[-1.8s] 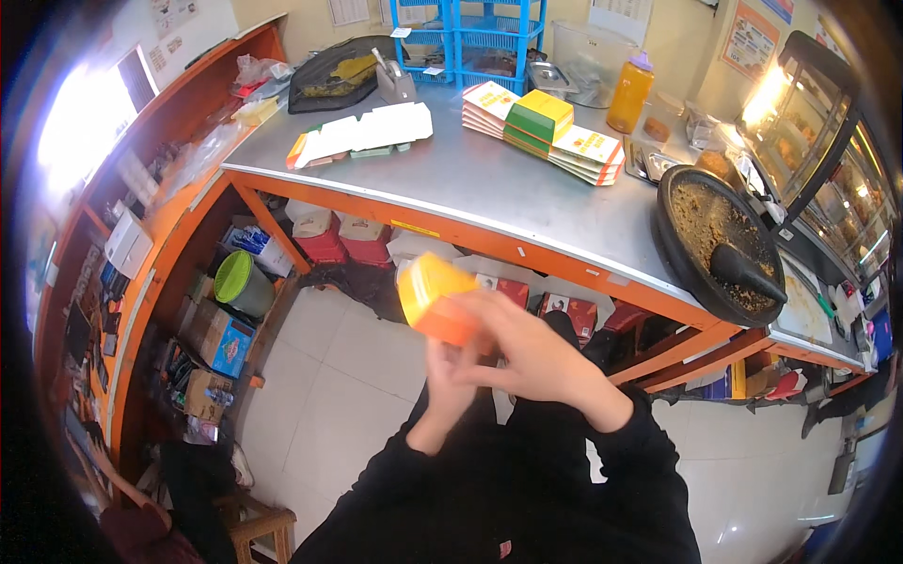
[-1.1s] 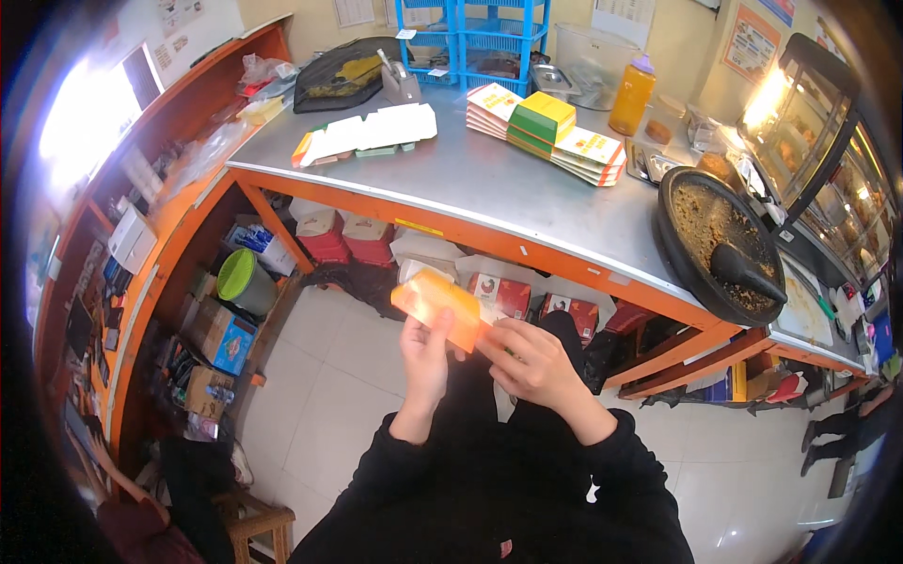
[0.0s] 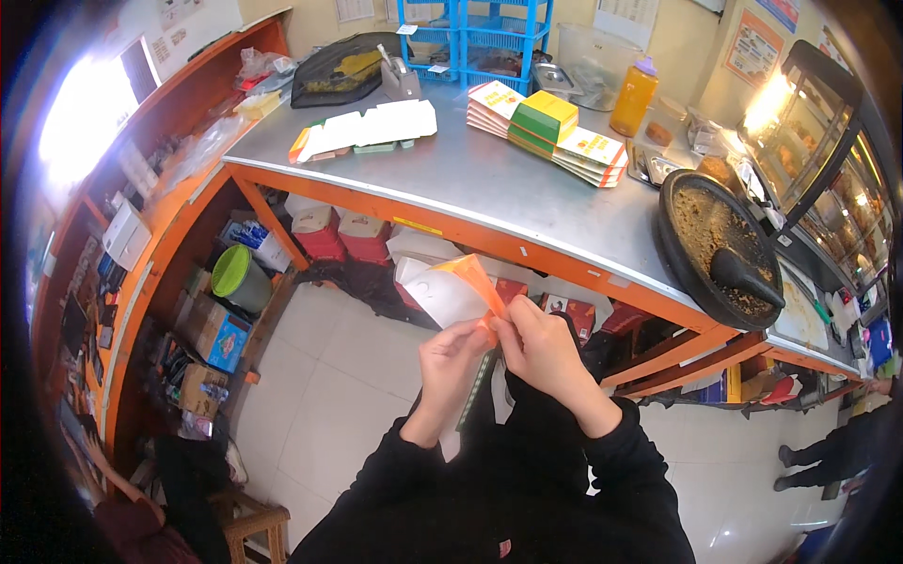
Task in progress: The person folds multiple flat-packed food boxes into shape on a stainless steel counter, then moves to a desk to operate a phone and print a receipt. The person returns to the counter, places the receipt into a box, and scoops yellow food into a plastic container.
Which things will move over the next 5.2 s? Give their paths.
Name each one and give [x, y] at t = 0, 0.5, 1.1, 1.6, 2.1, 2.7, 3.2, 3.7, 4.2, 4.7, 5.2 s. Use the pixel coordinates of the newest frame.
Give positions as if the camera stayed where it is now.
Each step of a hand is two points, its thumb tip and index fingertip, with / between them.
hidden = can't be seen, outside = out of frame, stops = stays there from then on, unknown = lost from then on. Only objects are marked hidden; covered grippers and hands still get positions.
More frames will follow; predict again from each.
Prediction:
yellow and orange printed food box: [460, 303] [466, 311] [463, 329] [442, 343] [485, 343] [432, 306] [434, 314] [434, 344] [445, 357] [491, 296] [465, 332]
left hand: [481, 332]/[484, 320] [485, 339]/[490, 327] [489, 351]/[496, 342] [478, 353]/[479, 335] [461, 375]/[494, 342] [452, 301]/[455, 288] [480, 309]/[477, 295] [462, 345]/[451, 321] [484, 359]/[476, 328] [458, 336]/[456, 304] [480, 346]/[484, 332]
right hand: [498, 323]/[513, 325] [497, 325]/[513, 330] [492, 360]/[509, 346] [477, 349]/[486, 324] [507, 303]/[525, 301] [493, 342]/[481, 313] [508, 310]/[513, 300] [511, 322]/[512, 319] [499, 343]/[509, 305] [545, 293]/[557, 264] [503, 348]/[509, 344]

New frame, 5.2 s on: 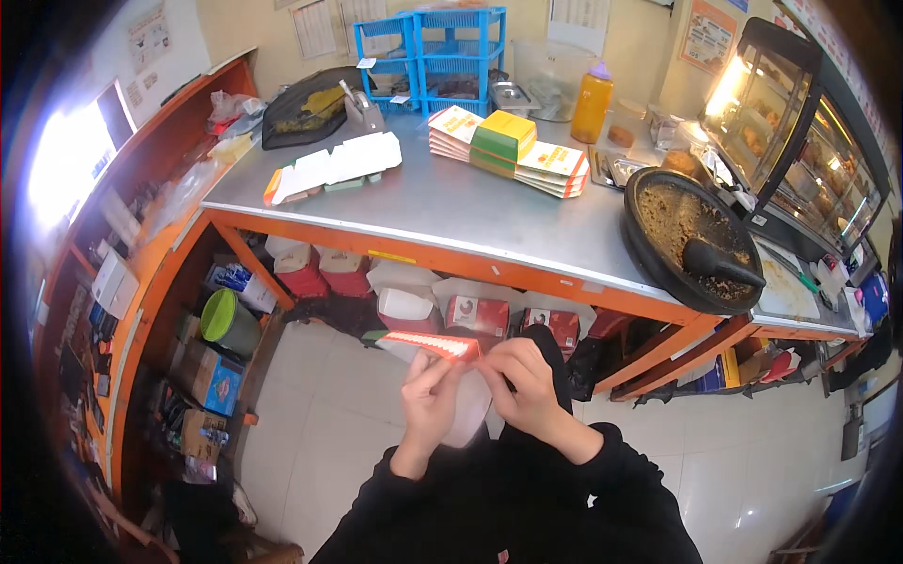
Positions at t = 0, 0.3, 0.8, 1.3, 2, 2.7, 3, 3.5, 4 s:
yellow and orange printed food box: [444, 352] [442, 356] [446, 375] [453, 367] [449, 367] [427, 275] [425, 292] [391, 310] [401, 352]
left hand: [462, 364]/[463, 350] [464, 362]/[467, 354] [466, 373]/[470, 370] [465, 367]/[467, 358] [473, 376]/[477, 362] [466, 368]/[471, 352] [449, 353]/[461, 350] [454, 359]/[463, 347] [472, 369]/[475, 366]
right hand: [482, 364]/[487, 359] [480, 356]/[482, 355] [483, 368]/[485, 364] [488, 367]/[486, 360] [484, 376]/[479, 343] [478, 355]/[486, 346] [483, 350]/[483, 350] [473, 351]/[471, 347] [483, 367]/[486, 360]

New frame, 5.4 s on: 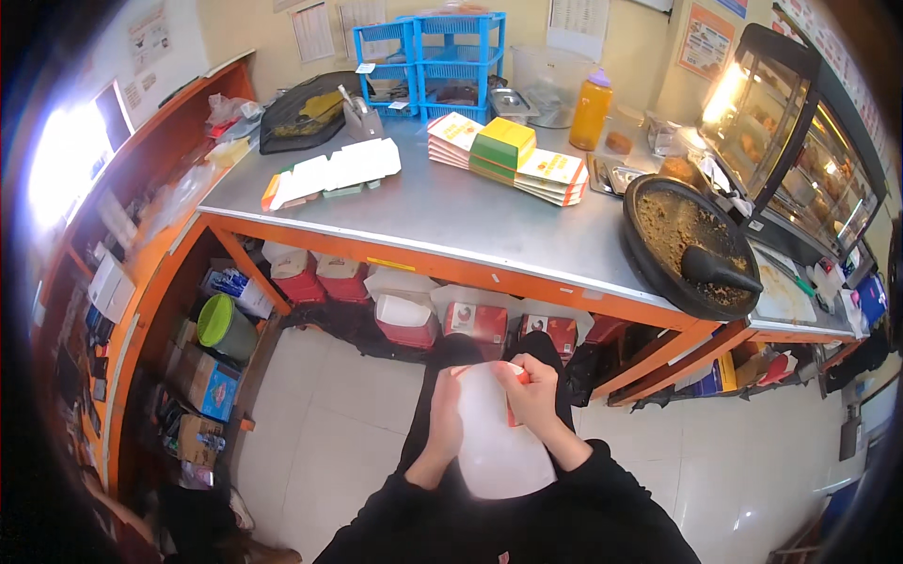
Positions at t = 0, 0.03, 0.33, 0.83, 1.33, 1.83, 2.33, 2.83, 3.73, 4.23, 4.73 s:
yellow and orange printed food box: [494, 427] [494, 428] [499, 435] [492, 388] [469, 354] [470, 281] [521, 144] [511, 154] [512, 164] stops
left hand: [463, 381]/[469, 373] [467, 383]/[471, 378] [462, 384]/[468, 395] [465, 369]/[473, 356] [451, 381]/[456, 367] [489, 327]/[508, 325] [485, 147]/[472, 128] [493, 154]/[476, 133] [497, 166]/[478, 151] [482, 158]/[468, 152] [478, 155]/[455, 145]
right hand: [500, 364]/[505, 375] [500, 362]/[507, 379] [496, 363]/[509, 381] [519, 329]/[510, 336] [531, 354]/[492, 351] [490, 269]/[475, 249] [542, 128]/[537, 128] [526, 129]/[523, 139] [538, 175]/[544, 156] [517, 197]/[522, 154] [521, 199]/[525, 156]

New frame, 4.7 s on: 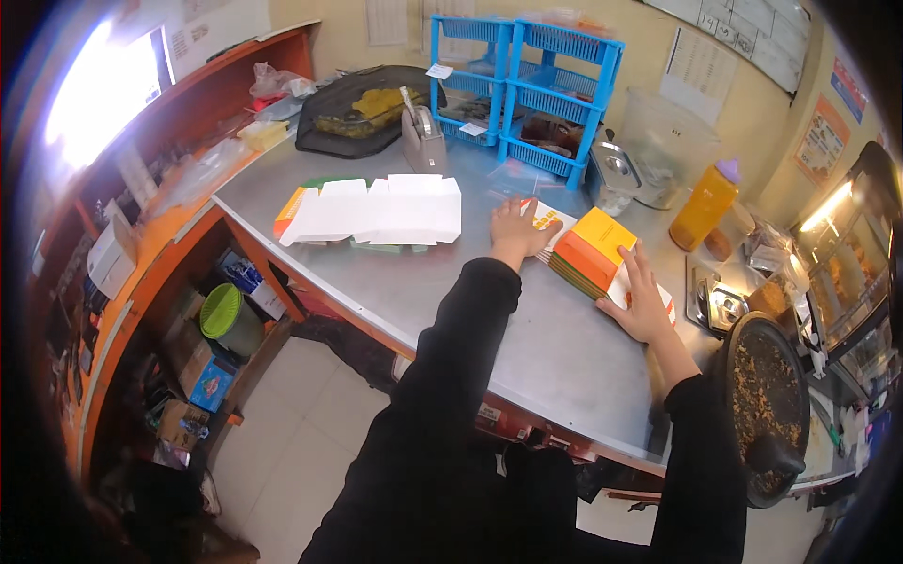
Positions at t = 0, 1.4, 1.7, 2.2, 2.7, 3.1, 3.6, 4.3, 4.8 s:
yellow and orange printed food box: [595, 245] [615, 261] stops
printed food box with white inside: [371, 211] [462, 485] [448, 485] [490, 455] [515, 429] [484, 440] [460, 488] [506, 482] [479, 493]
left hand: [560, 224]/[531, 199] [475, 536]/[502, 531] outside/[507, 550] outside/[522, 551] [506, 556]/[513, 541] [506, 553]/[514, 543] outside/[506, 557] [488, 556]/[500, 545] outside/[498, 562]
right hand: [601, 305]/[621, 250] outside outside [542, 559]/[545, 561] [521, 558]/[529, 563] outside/[527, 562] [535, 541]/[544, 535] outside outside

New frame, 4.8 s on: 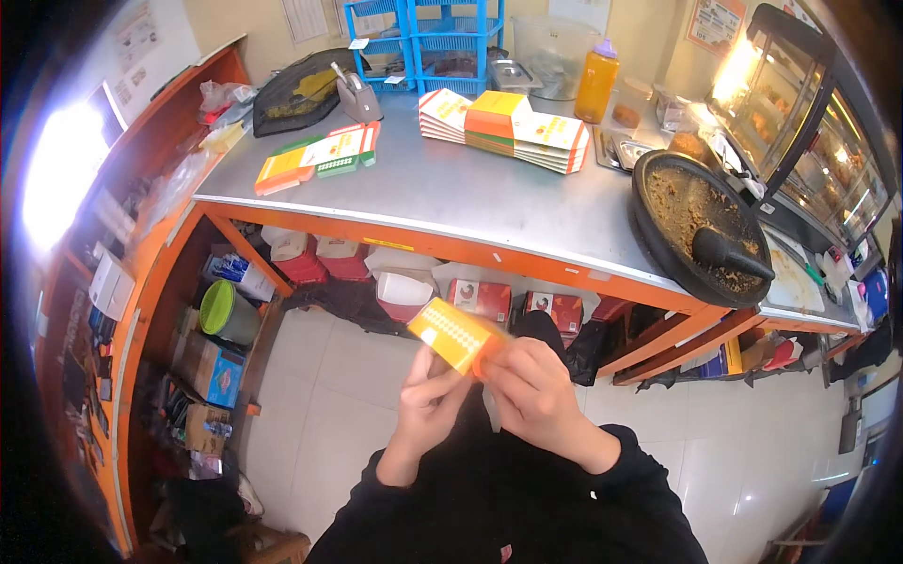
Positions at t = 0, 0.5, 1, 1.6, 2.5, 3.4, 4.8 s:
printed food box with white inside: [459, 336] [445, 360] [433, 322] [437, 323] [449, 320] [456, 327] [484, 353]
left hand: [469, 375]/[475, 355] [470, 385]/[473, 378] [451, 351]/[433, 330] [463, 356]/[456, 334] [475, 354]/[475, 349] [482, 353]/[485, 353] [472, 386]/[496, 359]
right hand: [493, 376]/[488, 366] [488, 395]/[494, 348] [485, 395]/[481, 327] [492, 381]/[500, 356] [493, 355]/[502, 355] [497, 355]/[510, 351] [499, 318]/[515, 314]

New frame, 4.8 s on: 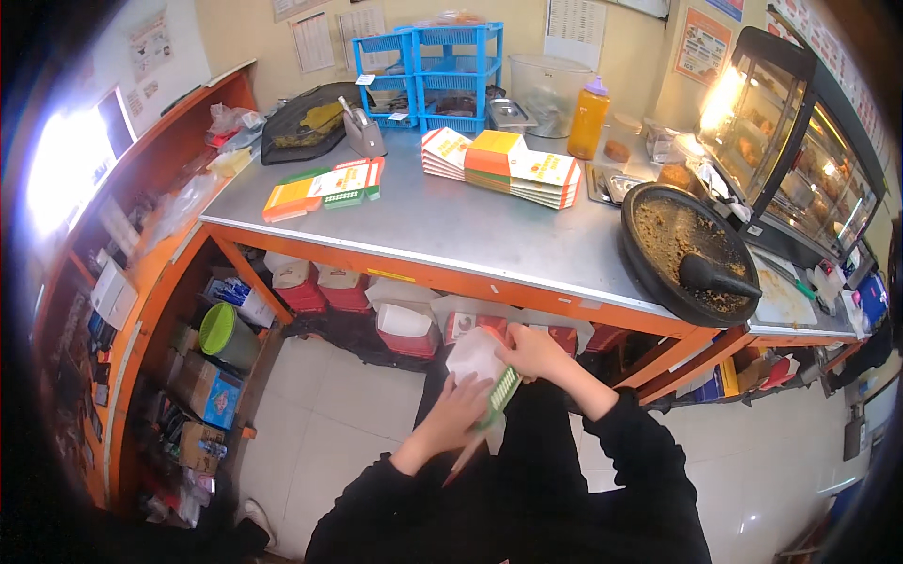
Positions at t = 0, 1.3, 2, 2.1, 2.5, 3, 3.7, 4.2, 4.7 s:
printed food box with white inside: [481, 381] [428, 390] [425, 411] [423, 404] [475, 357] [466, 359] [451, 391] [440, 392] [445, 396]
left hand: [470, 413]/[493, 387] [470, 379]/[466, 363] [462, 405]/[473, 385] [463, 405]/[480, 382] [438, 398]/[458, 381] [466, 393]/[467, 373] [466, 394]/[467, 383] [440, 390]/[442, 378] [463, 402]/[465, 387]
right hand: [495, 348]/[510, 344] [491, 365]/[496, 362] [485, 386]/[495, 355] [484, 394]/[484, 358] [531, 347]/[525, 319] [505, 393]/[505, 386] [481, 388]/[481, 385] [467, 398]/[472, 384] [463, 406]/[475, 387]

